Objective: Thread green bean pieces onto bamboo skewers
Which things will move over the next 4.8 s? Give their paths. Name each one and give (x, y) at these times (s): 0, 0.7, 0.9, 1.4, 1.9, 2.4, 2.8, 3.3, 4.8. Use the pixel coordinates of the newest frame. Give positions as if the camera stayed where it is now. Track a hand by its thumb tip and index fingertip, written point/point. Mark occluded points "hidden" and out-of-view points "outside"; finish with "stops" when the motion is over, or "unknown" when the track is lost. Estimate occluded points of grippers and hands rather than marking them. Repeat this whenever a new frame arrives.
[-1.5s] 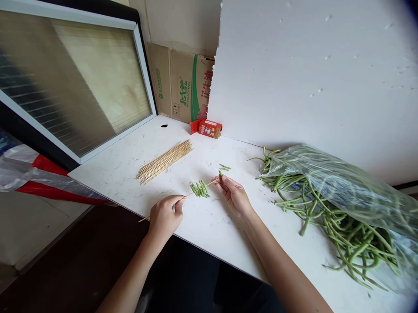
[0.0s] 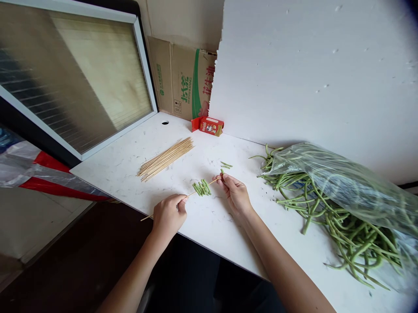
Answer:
bamboo skewer with green bean pieces: (198, 190) (198, 190) (197, 189) (197, 189) (199, 190) (200, 191) (199, 191) (200, 189) (191, 182)
green bean piece: (222, 174) (222, 174) (221, 174) (222, 175) (222, 175) (222, 175) (220, 176) (215, 178) (200, 177)
right hand: (225, 174)/(220, 176) (225, 175)/(220, 177) (224, 175)/(220, 177) (224, 175)/(220, 177) (225, 175)/(220, 177) (225, 176)/(220, 177) (224, 177)/(218, 178) (219, 180)/(214, 183) (228, 168)/(225, 165)

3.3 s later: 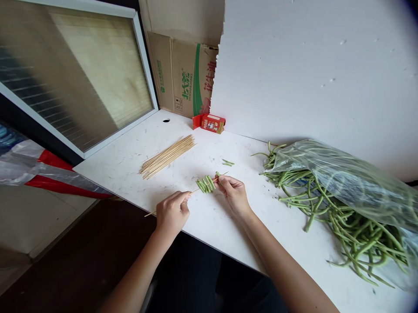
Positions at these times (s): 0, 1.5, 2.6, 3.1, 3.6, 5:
bamboo skewer with green bean pieces: (202, 187) (192, 180) (199, 184) (198, 185) (198, 186) (202, 182)
green bean piece: (217, 176) (201, 174) (208, 182) (207, 181) (207, 183) (211, 180)
green bean piece: (227, 164) (228, 164) (223, 170) (221, 170) (222, 172) (225, 173)
left hand: (183, 198)/(191, 195) (178, 192)/(183, 192) (184, 196)/(189, 196) (182, 196)/(187, 196) (182, 197)/(187, 197) (185, 191)/(190, 194)
right hand: (220, 178)/(215, 180) (230, 165)/(227, 163) (224, 171)/(221, 173) (224, 171)/(219, 172) (223, 172)/(220, 174) (227, 173)/(223, 175)

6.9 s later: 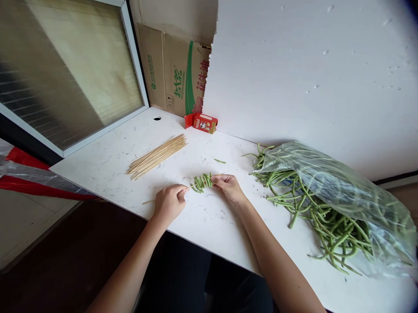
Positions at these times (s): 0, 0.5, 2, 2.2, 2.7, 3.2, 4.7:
green bean piece: (220, 161) (221, 161) (223, 172) (223, 172) (223, 173) (222, 174) (221, 176)
right hand: (211, 178)/(210, 181) (224, 159)/(224, 159) (225, 172)/(219, 174) (225, 173)/(219, 174) (224, 174)/(219, 175) (223, 174)/(219, 177) (223, 177)/(219, 178)

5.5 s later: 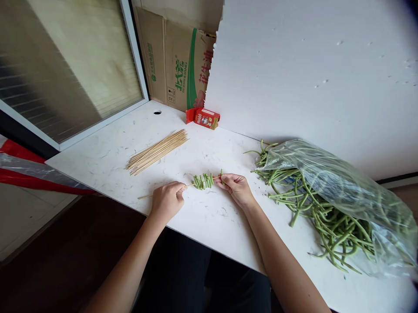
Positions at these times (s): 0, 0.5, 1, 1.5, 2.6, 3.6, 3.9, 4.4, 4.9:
bamboo skewer with green bean pieces: (199, 183) (199, 183) (200, 183) (184, 169) (183, 168) (194, 177) stops
green bean piece: (221, 175) (219, 176) (214, 178) (198, 164) (196, 162) (207, 174) (208, 174) (209, 174) hidden
green bean piece: hidden hidden hidden (200, 184) (204, 183) (220, 172) stops
left hand: (178, 190)/(186, 191) (178, 191)/(186, 191) (180, 190)/(188, 191) (166, 181)/(172, 181) (164, 180)/(170, 179) (175, 183)/(180, 184) stops
right hand: (223, 176)/(219, 177) (220, 178)/(218, 179) (216, 179)/(215, 181) (210, 179)/(209, 177) (199, 182)/(198, 183) (223, 169)/(219, 169) stops

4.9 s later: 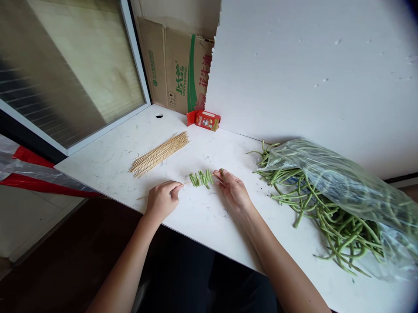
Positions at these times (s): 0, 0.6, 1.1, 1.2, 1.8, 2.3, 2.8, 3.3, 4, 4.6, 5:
bamboo skewer with green bean pieces: (197, 179) (197, 180) (197, 181) (197, 181) (199, 181) (199, 182) (199, 182) (201, 182) (188, 170) (185, 169) (193, 176)
green bean piece: (221, 173) (220, 174) (220, 175) (219, 175) (220, 174) (219, 175) (218, 176) (215, 177) (202, 166) (198, 165) (209, 173)
green bean piece: hidden hidden hidden hidden hidden hidden hidden hidden (205, 183) (202, 180) (221, 170)
left hand: (179, 186)/(183, 188) (178, 187)/(183, 188) (178, 187)/(184, 189) (178, 187)/(184, 190) (180, 188)/(186, 189) (180, 188)/(186, 190) (180, 189)/(186, 190) (182, 189)/(188, 190) (170, 181)/(174, 183) (166, 180)/(170, 181) (174, 183)/(178, 185)
right hand: (224, 170)/(218, 172) (223, 171)/(219, 173) (223, 172)/(219, 173) (223, 172)/(219, 173) (224, 172)/(220, 175) (223, 173)/(219, 175) (222, 174)/(219, 175) (218, 176)/(215, 177) (208, 178)/(208, 176) (204, 181)/(203, 182) (224, 168)/(219, 171)

